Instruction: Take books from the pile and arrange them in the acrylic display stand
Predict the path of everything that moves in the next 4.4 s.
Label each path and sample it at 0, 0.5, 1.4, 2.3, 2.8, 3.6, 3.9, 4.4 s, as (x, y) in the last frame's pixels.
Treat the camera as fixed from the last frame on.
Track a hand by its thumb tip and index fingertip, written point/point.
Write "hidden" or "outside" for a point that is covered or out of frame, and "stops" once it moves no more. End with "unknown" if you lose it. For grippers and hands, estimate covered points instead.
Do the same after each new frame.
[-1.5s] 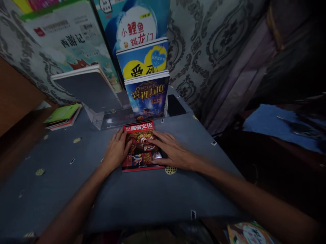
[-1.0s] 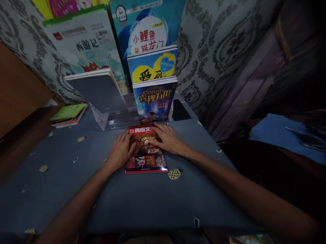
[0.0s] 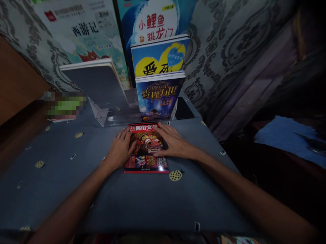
red book with a mask on the cover: (146, 146) (146, 146) (146, 146) (142, 137) (139, 141) (127, 135) (114, 126) (107, 108)
left hand: (135, 141)/(134, 132) (135, 141)/(134, 132) (133, 136)/(134, 132) (124, 132)/(127, 127) (122, 134)/(124, 131) (108, 129)/(110, 124) (95, 121)/(97, 118) (87, 104)/(89, 98)
right hand: (152, 156)/(151, 127) (159, 167)/(150, 131) (160, 167)/(151, 130) (155, 142)/(154, 126) (151, 144)/(156, 135) (137, 135)/(145, 128) (123, 123)/(132, 116) (116, 105)/(124, 98)

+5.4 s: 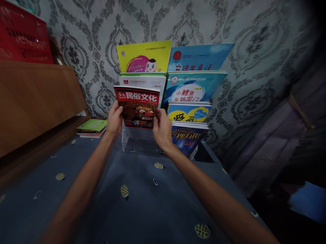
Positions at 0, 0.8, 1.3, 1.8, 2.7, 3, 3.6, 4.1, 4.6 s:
red book with a mask on the cover: (138, 109) (138, 118) (138, 122) stops
left hand: (125, 106)/(125, 99) (126, 114)/(127, 112) (124, 120)/(125, 116) (123, 121)/(126, 116) (125, 124)/(126, 118) (126, 125)/(125, 117) (168, 138)/(166, 121) (173, 138)/(166, 122) (175, 127)/(164, 111)
right hand: (155, 118)/(151, 111) (153, 126)/(151, 115) (148, 132)/(153, 120) (147, 132)/(151, 119) (150, 143)/(153, 126) (179, 153)/(173, 140) (214, 139)/(217, 127) (207, 131)/(205, 122) (211, 117)/(204, 112)

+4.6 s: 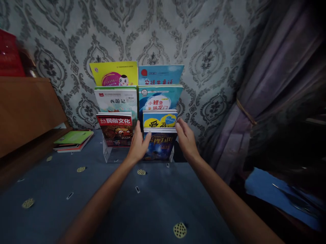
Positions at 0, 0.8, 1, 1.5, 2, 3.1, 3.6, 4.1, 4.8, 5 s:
green book with a guitar-playing boy on the cover: (74, 138) (74, 138) (74, 138) (74, 138) (74, 138) (75, 138) (74, 137) (75, 144) (79, 155) (78, 156)
left hand: (149, 133)/(140, 120) (104, 129)/(95, 116) (104, 130)/(97, 116) (107, 130)/(101, 116) (103, 130)/(102, 116) (87, 143)/(85, 137) (80, 142)/(81, 140) (75, 155)/(79, 152) (74, 147)/(71, 144) (76, 145)/(71, 143)
right hand: (175, 123)/(173, 118) (126, 138)/(129, 120) (122, 135)/(130, 118) (123, 135)/(130, 119) (126, 139)/(131, 121) (122, 172)/(120, 155) (120, 181)/(114, 174) (120, 182)/(115, 176) (120, 183)/(114, 179) (120, 183)/(114, 179)

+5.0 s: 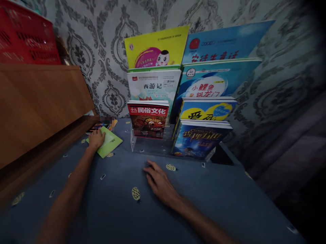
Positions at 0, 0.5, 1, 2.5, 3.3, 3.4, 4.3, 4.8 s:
green book with a guitar-playing boy on the cover: (105, 142) (107, 151) (108, 157) (155, 192) (221, 221) (222, 222) (227, 223) (227, 222)
left hand: (105, 132)/(100, 130) (107, 141)/(104, 136) (108, 145)/(106, 141) (145, 180)/(137, 174) (185, 190)/(183, 184) (181, 190)/(184, 184) (182, 191)/(179, 183) outside/(225, 235)
right hand: (149, 176)/(142, 170) (147, 175)/(142, 170) (154, 183)/(147, 178) (207, 178)/(197, 171) (201, 195)/(191, 190) (196, 202)/(185, 195) (237, 212)/(225, 195) (243, 213)/(230, 196)

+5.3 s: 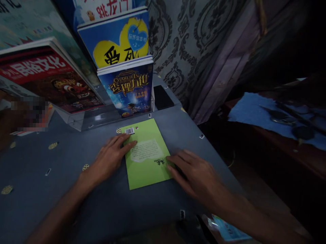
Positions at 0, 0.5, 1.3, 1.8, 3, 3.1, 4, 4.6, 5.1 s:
green book with a guitar-playing boy on the cover: (146, 152) (146, 152) (145, 153) (145, 153) (145, 153) (145, 153) (145, 153) (145, 153) (154, 164)
left hand: (122, 149)/(135, 142) (140, 151)/(143, 142) (135, 143)/(132, 130) (133, 142)/(131, 130) (131, 141)/(130, 129) (134, 146)/(136, 136) (113, 186)/(134, 180) (125, 166)/(147, 165) (140, 177)/(142, 162)
right hand: (171, 164)/(168, 163) (149, 154)/(137, 149) (152, 130)/(145, 124) (135, 136)/(130, 130) (179, 195)/(163, 179) (179, 197)/(163, 182) (176, 190)/(163, 181) (164, 184)/(156, 165) (177, 180)/(163, 168)

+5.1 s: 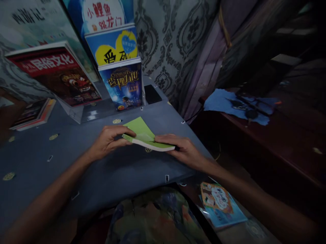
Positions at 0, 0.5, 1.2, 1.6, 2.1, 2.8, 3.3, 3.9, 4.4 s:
green book with a guitar-playing boy on the cover: (144, 136) (136, 123) (138, 132) (138, 133) (138, 133) (138, 133) (138, 131) (122, 131) (122, 131)
left hand: (133, 139)/(136, 136) (121, 116)/(118, 106) (120, 123)/(121, 119) (121, 126)/(123, 119) (122, 125)/(123, 120) (137, 119)/(139, 113) (152, 141)/(158, 135) (139, 135)/(137, 134) (141, 129)/(138, 130)
right hand: (162, 147)/(152, 140) (154, 88)/(157, 102) (142, 109)/(146, 113) (123, 125)/(116, 117) (138, 120)/(129, 113) (147, 108)/(140, 106) (147, 109)/(140, 106) (144, 108)/(139, 111) (149, 106)/(143, 109)

